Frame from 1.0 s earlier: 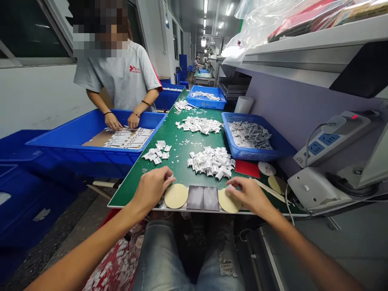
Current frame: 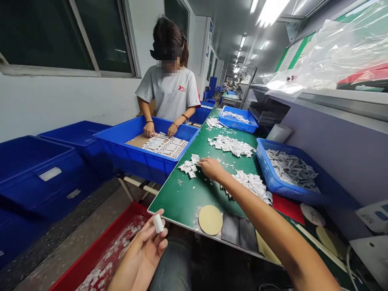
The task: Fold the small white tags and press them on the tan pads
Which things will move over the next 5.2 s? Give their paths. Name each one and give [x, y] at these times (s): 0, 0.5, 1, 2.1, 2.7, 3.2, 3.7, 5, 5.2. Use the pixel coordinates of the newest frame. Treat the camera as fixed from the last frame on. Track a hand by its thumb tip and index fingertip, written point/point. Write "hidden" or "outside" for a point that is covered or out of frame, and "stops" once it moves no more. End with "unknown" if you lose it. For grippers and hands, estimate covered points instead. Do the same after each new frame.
small white tag: [158, 223] [183, 241] [212, 220] [202, 212] [217, 214] [216, 221] [218, 253] [208, 213] [213, 210]
small white tag: hidden [258, 193] [273, 244] [298, 243] [270, 235] [268, 242] [275, 263] [279, 239] [276, 241]
left hand: [159, 224]/[162, 211] [182, 240]/[185, 225] [210, 219]/[216, 214] [210, 212]/[206, 206] [216, 218]/[215, 218] [217, 219]/[216, 218] [215, 246]/[214, 247] [218, 216]/[211, 196] [219, 215]/[212, 209]
right hand: [203, 167]/[198, 168] [255, 193]/[247, 185] [276, 243]/[270, 241] [296, 244]/[288, 235] [278, 240]/[270, 233] [279, 240]/[272, 243] [286, 260]/[277, 260] [283, 244]/[275, 230] [281, 244]/[274, 229]

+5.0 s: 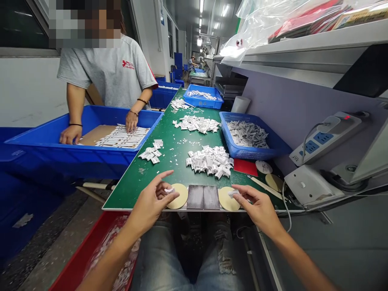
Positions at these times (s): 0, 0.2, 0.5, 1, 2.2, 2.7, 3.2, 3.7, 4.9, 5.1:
small white tag: [169, 191] [174, 187] [169, 185] [176, 171] hidden hidden hidden hidden hidden hidden
small white tag: [233, 192] [232, 195] [235, 194] [236, 174] [205, 151] hidden hidden hidden hidden hidden
small white tag: hidden hidden hidden hidden [159, 143] [113, 172] [107, 227] [176, 199] [175, 197] [174, 193]
small white tag: hidden hidden hidden hidden hidden [163, 143] [185, 144] [233, 198] [231, 197] [234, 196]
left hand: [177, 191]/[172, 175] [179, 190]/[174, 186] [174, 187]/[178, 177] [182, 182]/[181, 182] [164, 145]/[158, 138] [113, 168]/[116, 165] [111, 226]/[109, 219] [173, 199]/[177, 197] [176, 195]/[177, 195] [173, 197]/[178, 190]
right hand: [235, 195]/[232, 187] [234, 196]/[231, 186] [236, 194]/[230, 186] [232, 185]/[229, 186] [201, 152]/[200, 146] [164, 145]/[162, 143] [180, 140]/[181, 145] [235, 198]/[231, 196] [232, 199]/[228, 195] [237, 200]/[233, 198]

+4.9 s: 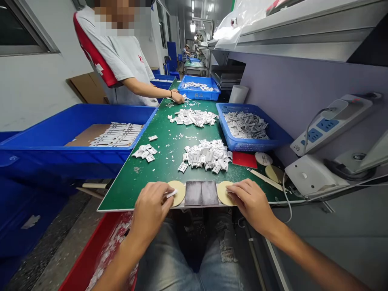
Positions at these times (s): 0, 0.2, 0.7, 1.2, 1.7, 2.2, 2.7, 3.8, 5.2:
small white tag: [172, 193] [170, 190] [174, 187] [174, 203] [138, 206] [148, 204] [167, 186] [178, 158] hidden
small white tag: [229, 190] [233, 189] [227, 185] [231, 199] [244, 204] [242, 194] [231, 186] [219, 164] hidden
left hand: [173, 191]/[173, 191] [169, 193]/[174, 186] [172, 190]/[173, 188] [176, 192]/[177, 191] [141, 208]/[141, 200] [150, 195]/[163, 185] [170, 190]/[170, 186] [185, 163]/[181, 159] [147, 171]/[147, 172]
right hand: [230, 192]/[226, 188] [236, 193]/[231, 191] [232, 187]/[232, 189] [233, 189]/[232, 192] [243, 206]/[240, 204] [240, 198]/[239, 183] [233, 189]/[228, 179] [218, 163]/[218, 163] [173, 135]/[171, 135]

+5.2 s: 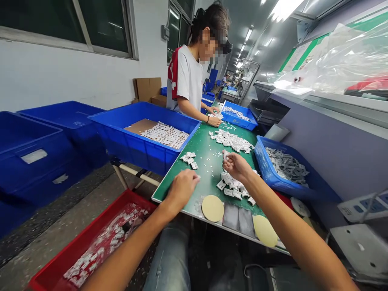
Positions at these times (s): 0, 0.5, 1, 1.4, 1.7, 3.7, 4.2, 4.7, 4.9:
small white tag: [198, 178] [205, 179] [214, 190] [220, 203] [220, 209] [215, 234] [191, 226] [203, 210] [222, 211]
small white tag: [226, 156] [275, 217] [268, 225] [266, 222] [269, 231] hidden hidden hidden [275, 234]
left hand: [199, 180]/[198, 181] [206, 179]/[208, 173] [218, 185]/[221, 183] [220, 208]/[223, 203] [220, 209]/[221, 210] [210, 229]/[214, 231] [199, 223]/[194, 213] [210, 212]/[208, 200] [226, 213]/[223, 210]
right hand: [224, 155]/[221, 154] [275, 215]/[263, 213] [272, 227]/[265, 222] [273, 225]/[268, 227] [273, 228]/[270, 234] unknown

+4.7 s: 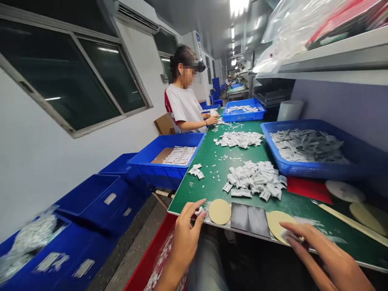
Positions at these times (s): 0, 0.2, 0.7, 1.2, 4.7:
small white tag: [199, 212] [220, 211] [223, 209] [220, 174] hidden
small white tag: hidden [287, 228] [291, 218] [281, 195] hidden
left hand: [204, 213]/[205, 203] [223, 212]/[222, 210] [224, 210]/[223, 205] [225, 177]/[222, 175] [211, 242]/[215, 240]

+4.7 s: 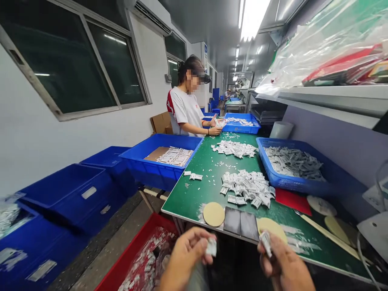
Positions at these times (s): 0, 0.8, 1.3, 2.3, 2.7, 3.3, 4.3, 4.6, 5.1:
small white tag: [211, 247] [213, 210] [217, 200] [214, 214] [199, 218] [214, 207] [213, 207] [212, 198] [216, 214]
small white tag: [266, 243] [268, 229] [273, 220] [273, 232] [287, 242] [286, 228] [274, 227] [281, 209] [275, 234]
left hand: [209, 239]/[210, 238] [209, 208]/[214, 212] [214, 204]/[215, 201] [210, 217]/[213, 220] [200, 214]/[201, 213] [216, 209]/[213, 204] [219, 205]/[218, 205] [217, 203]/[215, 203] [218, 208]/[217, 207]
right hand: [274, 234]/[260, 233] [277, 228]/[269, 230] [278, 225]/[273, 221] [278, 237]/[277, 243] [286, 250]/[280, 241] [283, 226]/[278, 218] [272, 218]/[272, 220] [275, 216]/[273, 219] [273, 221]/[272, 223]

